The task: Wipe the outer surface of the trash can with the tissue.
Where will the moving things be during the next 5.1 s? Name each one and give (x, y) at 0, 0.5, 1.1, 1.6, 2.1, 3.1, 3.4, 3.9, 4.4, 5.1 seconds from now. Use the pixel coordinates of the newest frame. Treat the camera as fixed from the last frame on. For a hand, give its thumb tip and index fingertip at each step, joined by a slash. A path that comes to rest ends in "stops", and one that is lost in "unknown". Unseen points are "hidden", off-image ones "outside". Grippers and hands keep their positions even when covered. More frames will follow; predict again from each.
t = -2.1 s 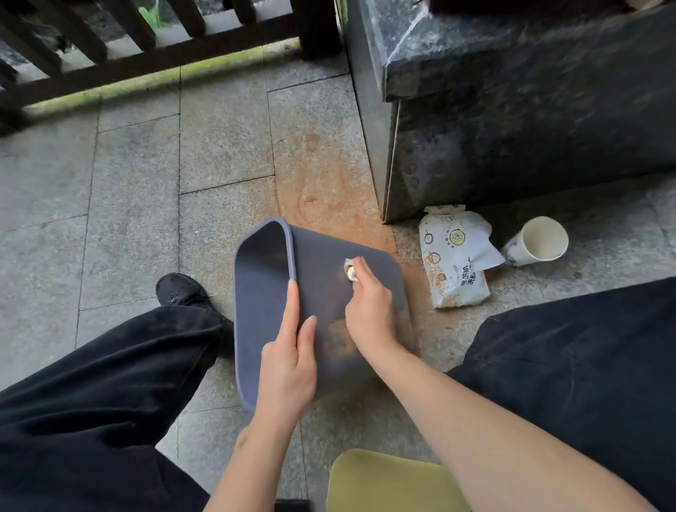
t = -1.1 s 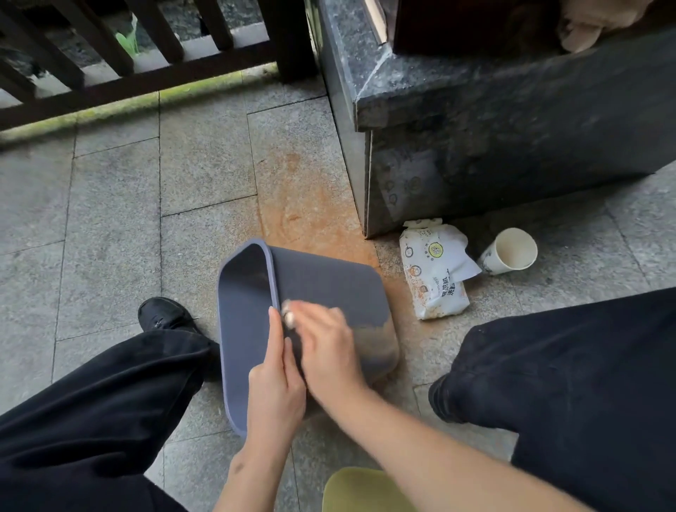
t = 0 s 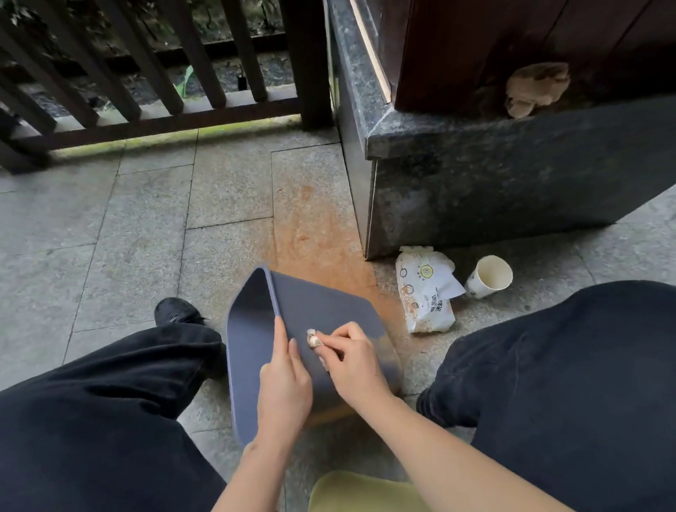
gray-blue plastic trash can: (311, 354) (306, 335) (312, 335) (315, 317) (312, 338) (313, 346) (329, 319) (318, 331) (318, 325) (307, 329)
crumpled soiled tissue: (314, 340) (379, 325) (341, 316) (275, 331) (342, 315) (377, 299) (276, 332) (358, 298) (381, 316) (310, 305)
left hand: (292, 343)/(278, 311) (275, 336)/(268, 309) (264, 340)/(254, 320) (269, 338)/(256, 320) (262, 340)/(252, 322) (251, 345)/(242, 330) (267, 341)/(257, 321) (289, 334)/(283, 305) (275, 340)/(272, 309) (279, 335)/(273, 307)
right hand: (316, 341)/(315, 335) (384, 329)/(380, 331) (344, 319)/(340, 318) (279, 335)/(273, 335) (349, 319)/(341, 317) (386, 301)/(382, 300) (286, 336)/(279, 332) (364, 298)/(354, 284) (384, 315)/(382, 315) (314, 315)/(313, 301)

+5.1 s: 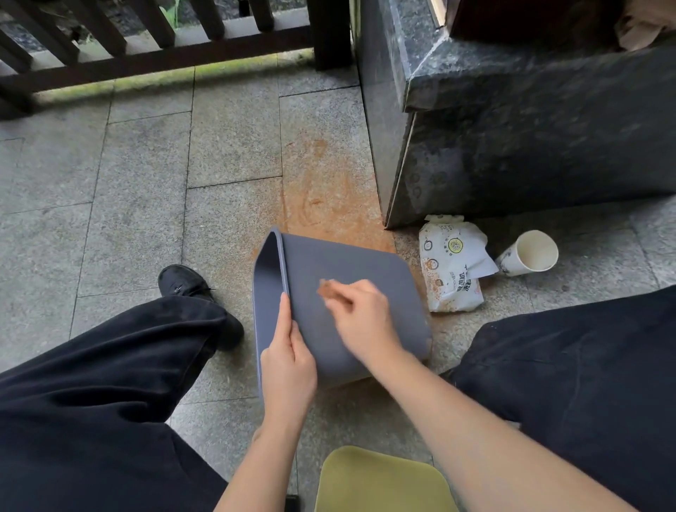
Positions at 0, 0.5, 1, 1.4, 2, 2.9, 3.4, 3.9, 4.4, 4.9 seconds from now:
gray-blue plastic trash can: (322, 320) (331, 313) (323, 321) (334, 294) (317, 323) (329, 317) (326, 319) (328, 363) (332, 342) (340, 332)
crumpled soiled tissue: (325, 289) (399, 279) (333, 306) (311, 312) (333, 304) (373, 295) (401, 285) (417, 248) (442, 251) (426, 252)
left hand: (291, 325)/(283, 293) (294, 321)/(286, 297) (284, 318)/(275, 294) (276, 316)/(267, 293) (256, 320)/(246, 301) (265, 320)/(259, 295) (260, 316)/(251, 294) (257, 315)/(268, 316) (273, 273)/(259, 246) (267, 282)/(252, 257)
right hand: (330, 301)/(328, 285) (400, 279)/(398, 275) (349, 314)/(335, 297) (322, 317)/(314, 304) (337, 304)/(333, 296) (381, 303)/(374, 295) (408, 284)/(407, 280) (430, 255)/(424, 243) (459, 253)/(455, 242) (439, 256)/(435, 247)

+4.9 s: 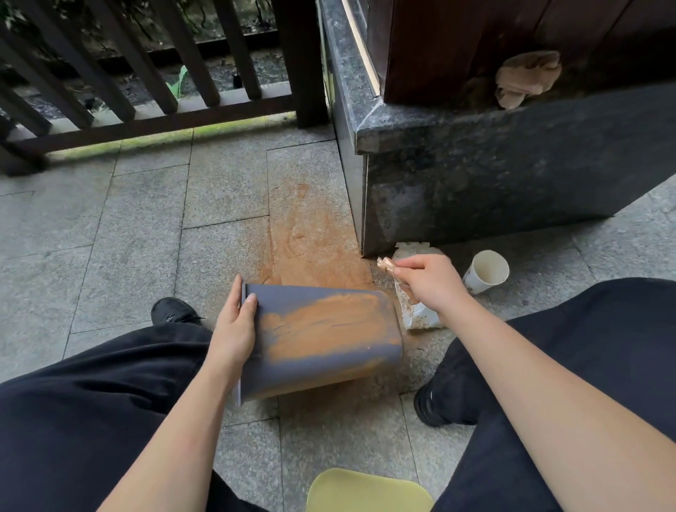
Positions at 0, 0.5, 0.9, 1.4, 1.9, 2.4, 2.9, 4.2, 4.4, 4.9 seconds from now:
gray-blue plastic trash can: (317, 340) (325, 339) (321, 339) (323, 350) (321, 347) (331, 351) (321, 350) (329, 357) (334, 352) (331, 365)
crumpled soiled tissue: (386, 264) (390, 302) (387, 303) (405, 315) (365, 305) (414, 302) (395, 309) (334, 332) (375, 311) (390, 318)
left hand: (251, 295)/(239, 276) (270, 299)/(260, 273) (260, 295)/(250, 272) (261, 310)/(254, 285) (261, 305)/(252, 283) (268, 311)/(254, 290) (264, 307)/(249, 283) (267, 298)/(255, 282) (283, 307)/(263, 288) (282, 330)/(267, 298)
right hand: (395, 266)/(393, 260) (400, 302)/(390, 296) (398, 302)/(385, 298) (418, 314)/(407, 310) (374, 309)/(366, 302) (421, 307)/(419, 307) (403, 315)/(398, 310) (348, 332)/(329, 331) (383, 321)/(368, 304) (396, 323)/(381, 318)

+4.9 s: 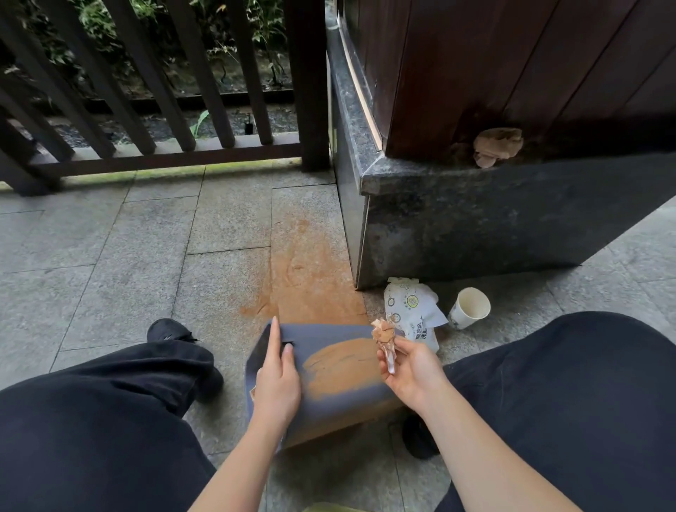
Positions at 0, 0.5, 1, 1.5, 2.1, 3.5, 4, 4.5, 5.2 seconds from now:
gray-blue plastic trash can: (330, 378) (310, 371) (303, 368) (299, 356) (300, 351) (326, 341) hidden hidden (308, 350)
crumpled soiled tissue: (384, 338) (372, 340) (372, 338) (367, 328) (354, 325) (288, 345) (328, 329) (384, 331) (316, 326)
left hand: (287, 343)/(275, 313) (285, 337)/(273, 307) (270, 331)/(254, 305) (258, 320)/(253, 299) (262, 314)/(261, 291) (279, 321)/(271, 302) unknown
right hand: (390, 342)/(376, 338) (371, 336)/(364, 334) (371, 335)/(366, 341) (370, 324)/(370, 319) (359, 327)/(356, 322) (294, 354)/(284, 349) (334, 338)/(332, 325) (388, 334)/(387, 331) (320, 334)/(314, 329)

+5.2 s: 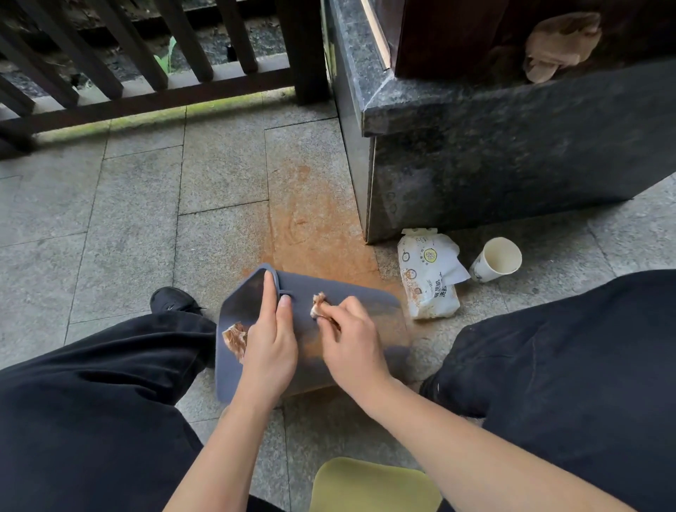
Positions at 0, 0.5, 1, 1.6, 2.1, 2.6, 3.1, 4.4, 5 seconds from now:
crumpled soiled tissue: (318, 306) (348, 298) (317, 307) (390, 307) (296, 328) (364, 312) (300, 330) (274, 348) (267, 370)
left hand: (283, 298)/(270, 270) (269, 304)/(259, 272) (271, 306)/(261, 275) (260, 304)/(251, 276) (252, 313)/(242, 288) (242, 312)/(230, 292) (247, 311)/(232, 292) (243, 316)/(232, 295) (230, 321)/(221, 301)
right hand: (323, 315)/(316, 308) (354, 306)/(349, 300) (325, 319)/(315, 316) (395, 313)/(390, 310) (312, 335)/(303, 329) (371, 322)/(365, 312) (313, 340)/(303, 334) (290, 358)/(277, 344) (275, 383)/(264, 370)

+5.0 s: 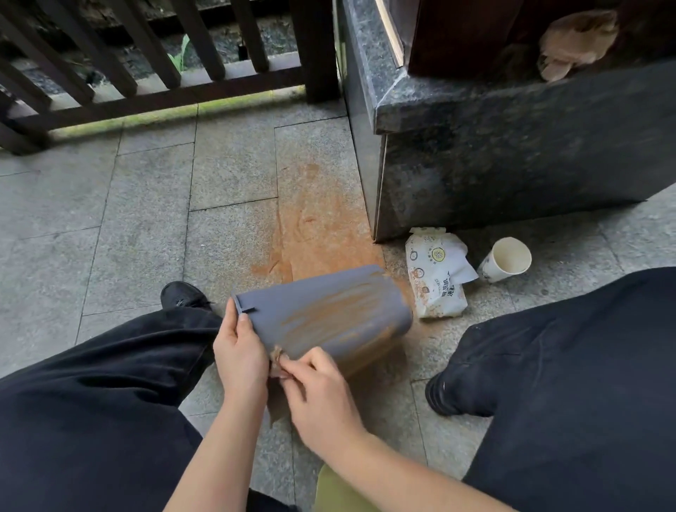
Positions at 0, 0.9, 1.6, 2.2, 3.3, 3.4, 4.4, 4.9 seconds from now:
gray-blue plastic trash can: (319, 329) (305, 337) (302, 328) (301, 321) (299, 308) (302, 310) (316, 322) (322, 329)
crumpled soiled tissue: (277, 362) (419, 289) (393, 299) (315, 303) (298, 307) (275, 334) (393, 317) (407, 310)
left hand: (240, 314)/(232, 295) (231, 318)/(218, 300) (225, 308)/(214, 290) (239, 299)/(228, 280) (250, 290)/(241, 269) (247, 292)/(238, 271) (327, 322)/(298, 279) (303, 312)/(291, 283)
right hand: (284, 375)/(273, 362) (416, 294)/(406, 294) (395, 301)/(393, 298) (315, 306)/(317, 300) (310, 323)/(302, 306) (285, 350)/(277, 333) (397, 315)/(385, 306) (412, 307)/(392, 300)

